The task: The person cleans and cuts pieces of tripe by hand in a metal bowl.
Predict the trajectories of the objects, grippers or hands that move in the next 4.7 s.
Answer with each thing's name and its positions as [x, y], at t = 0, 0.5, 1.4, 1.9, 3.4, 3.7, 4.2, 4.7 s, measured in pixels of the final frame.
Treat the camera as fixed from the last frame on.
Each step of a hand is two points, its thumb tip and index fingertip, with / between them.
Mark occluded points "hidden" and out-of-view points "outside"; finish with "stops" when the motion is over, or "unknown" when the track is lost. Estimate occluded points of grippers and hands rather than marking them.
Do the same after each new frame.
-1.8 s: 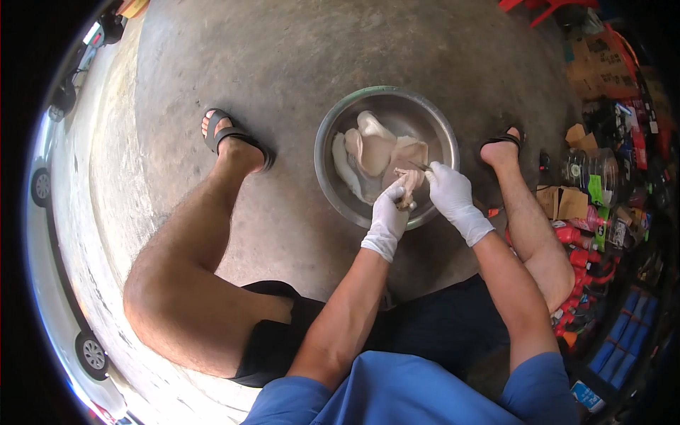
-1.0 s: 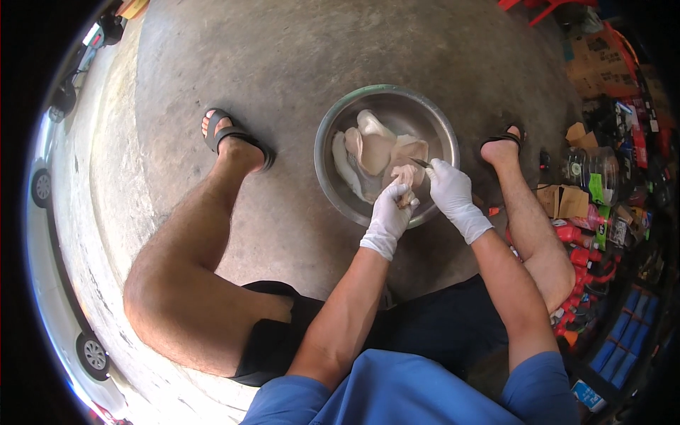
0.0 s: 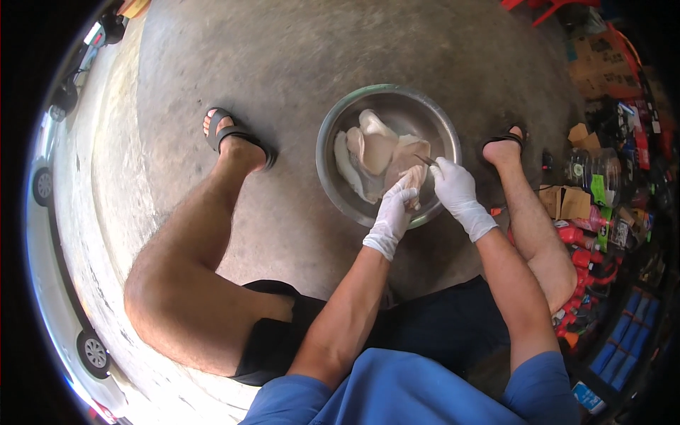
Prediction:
small knife with wooden handle: [427, 160] [426, 156] [416, 174] [417, 173] [409, 172] [407, 173] [414, 170] [409, 174]
left hand: [416, 191]/[417, 170] [409, 184]/[412, 176] [414, 189]/[415, 180] [409, 188]/[409, 181] [411, 188]/[412, 171] [409, 189]/[411, 172] [402, 185]/[406, 173] [402, 185]/[406, 175]
right hand: [432, 168]/[435, 169] [417, 164]/[415, 162] [423, 180]/[426, 177] [424, 178]/[427, 178] [416, 180]/[419, 176] [414, 179]/[418, 177] [420, 176]/[425, 176] [419, 182]/[421, 179]

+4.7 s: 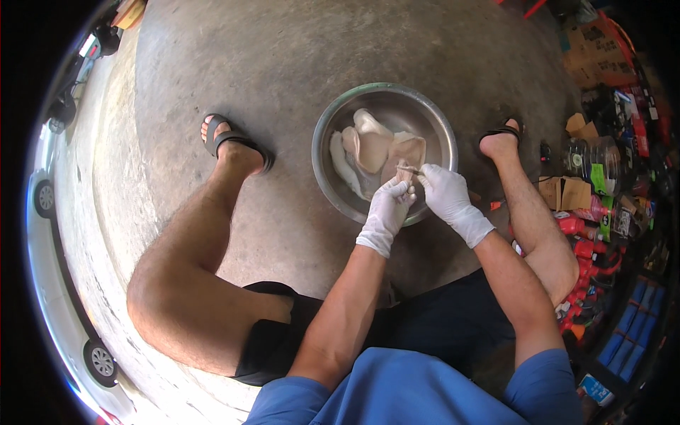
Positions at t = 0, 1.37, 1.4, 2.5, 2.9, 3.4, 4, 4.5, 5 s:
small knife with wooden handle: [412, 170] [411, 169] [416, 167] [421, 167] [424, 163] [417, 167] [420, 165] [435, 158] [421, 152]
pinkish ragged piece of tripe: [405, 175] [404, 176] [407, 176] [416, 179] [415, 177] [408, 175] [412, 175] [405, 173] [385, 172]
left hand: [405, 181]/[409, 171] [412, 188]/[415, 172] [413, 188]/[416, 171] [421, 191]/[426, 180] [415, 188]/[419, 175] [407, 185]/[410, 176] [411, 182]/[417, 170] [407, 179]/[412, 168] [389, 181]/[389, 167]
right hand: [422, 178]/[425, 175] [424, 173]/[427, 170] [424, 172]/[427, 169] [429, 174]/[432, 172] [431, 170]/[436, 170] [424, 174]/[427, 172] [428, 171]/[431, 169] [441, 164]/[440, 162] [436, 168]/[431, 158]

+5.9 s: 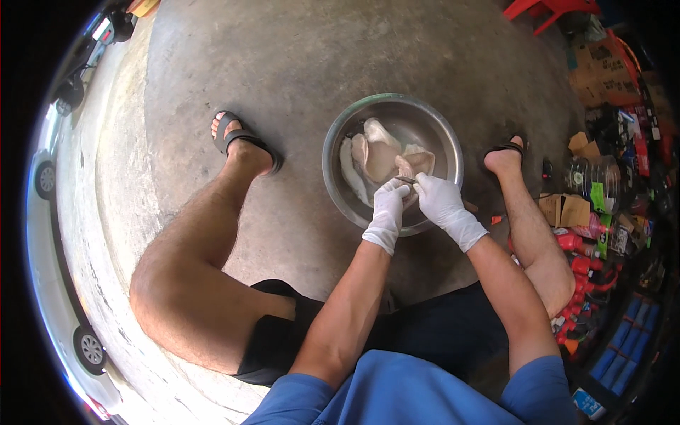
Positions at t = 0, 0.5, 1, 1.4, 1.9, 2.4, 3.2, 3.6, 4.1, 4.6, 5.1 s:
small knife with wooden handle: [409, 181] [426, 177] [422, 179] [422, 178] [416, 186] [413, 180] [417, 177] [423, 169] [417, 175] stops
pinkish ragged piece of tripe: [405, 175] [414, 182] [410, 187] [410, 184] [406, 188] [414, 190] [413, 191] [416, 188] [414, 191] stops
left hand: [408, 189]/[411, 174] [415, 188]/[415, 179] [409, 181]/[413, 176] [399, 179]/[400, 176] [402, 180]/[405, 175] [413, 185]/[414, 180] [409, 188]/[412, 178] [413, 187]/[417, 178] [407, 185]/[412, 176] [411, 186]/[416, 185] [415, 187]/[421, 190]
right hand: [417, 185]/[423, 187] [430, 185]/[426, 180] [412, 188]/[411, 181] [412, 187]/[417, 175] [409, 196]/[409, 189] [422, 187]/[422, 182] [422, 183]/[425, 184] [427, 180]/[430, 180] [423, 183]/[427, 181] stops

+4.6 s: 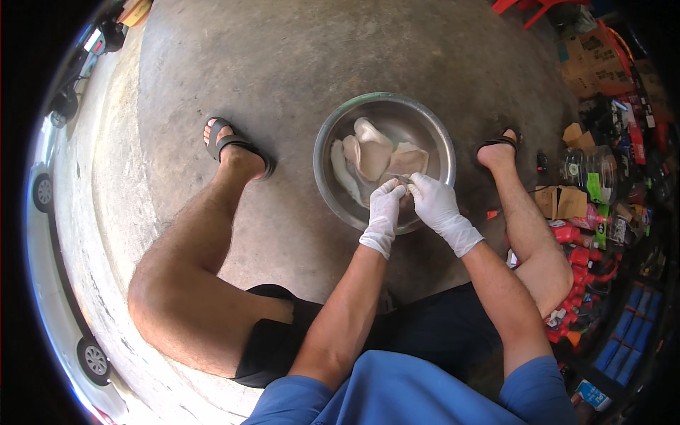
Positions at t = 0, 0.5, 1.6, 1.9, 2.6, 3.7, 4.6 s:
small knife with wooden handle: [405, 180] [408, 176] [411, 175] [417, 178] [413, 176] [415, 170] [421, 168]
right hand: [413, 187]/[413, 184] [418, 185]/[418, 182] [417, 180]/[421, 179] [407, 181]/[411, 183] [417, 181]/[421, 178] [422, 176]/[425, 170] [414, 174]/[419, 172]

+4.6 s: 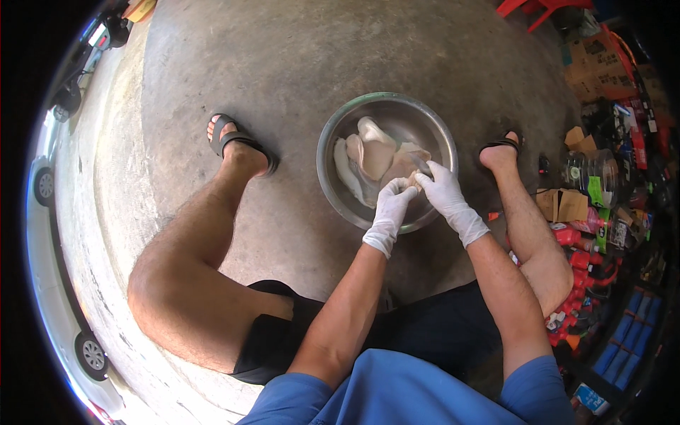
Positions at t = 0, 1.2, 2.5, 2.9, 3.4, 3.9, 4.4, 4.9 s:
small knife with wooden handle: [424, 168] [419, 174] [413, 180] [408, 184] [420, 174] [410, 182] [411, 179] [417, 165]
pinkish ragged piece of tripe: [412, 181] [414, 187] [408, 189] [407, 188] [412, 187] [407, 195] [407, 193] [407, 187]
left hand: [415, 187]/[415, 183] [409, 187]/[417, 186] [405, 187]/[412, 186] stops
right hand: [417, 174]/[422, 172] [428, 180]/[428, 176] [422, 186]/[423, 183] [416, 188]/[418, 186] [428, 181]/[430, 178] [418, 187]/[419, 184] [420, 186]/[420, 183] [429, 175]/[428, 172]

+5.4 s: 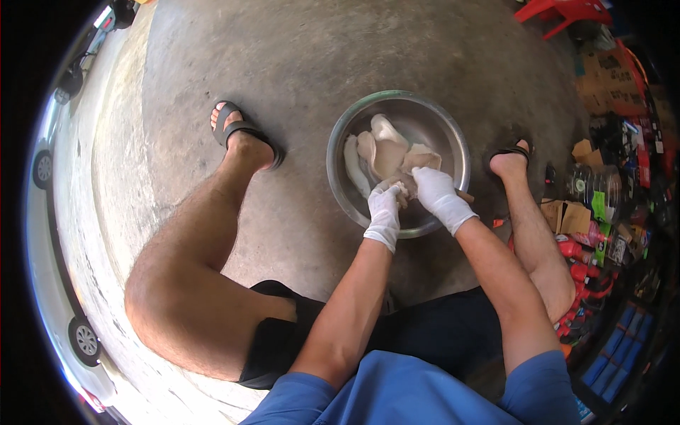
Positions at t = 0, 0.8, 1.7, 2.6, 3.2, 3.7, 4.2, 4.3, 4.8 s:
small knife with wooden handle: [412, 174] [434, 166] [426, 176] [429, 174] [418, 179] [415, 184] [425, 178] [423, 178] [413, 188]
pinkish ragged piece of tripe: [403, 187] [421, 188] [420, 192] [423, 193] [417, 196] [408, 186] [413, 187] stops
left hand: [398, 187]/[401, 179] [417, 193]/[414, 183] [418, 192]/[424, 189] [422, 195]/[428, 183] [413, 188]/[418, 177] [414, 193]/[414, 177] stops
right hand: [423, 179]/[424, 176] [419, 174]/[421, 174] [436, 185]/[438, 184] [435, 184]/[439, 185] [427, 187]/[429, 184] [425, 192]/[427, 189] [433, 184]/[433, 183] [431, 185]/[431, 184] [423, 193]/[425, 191]

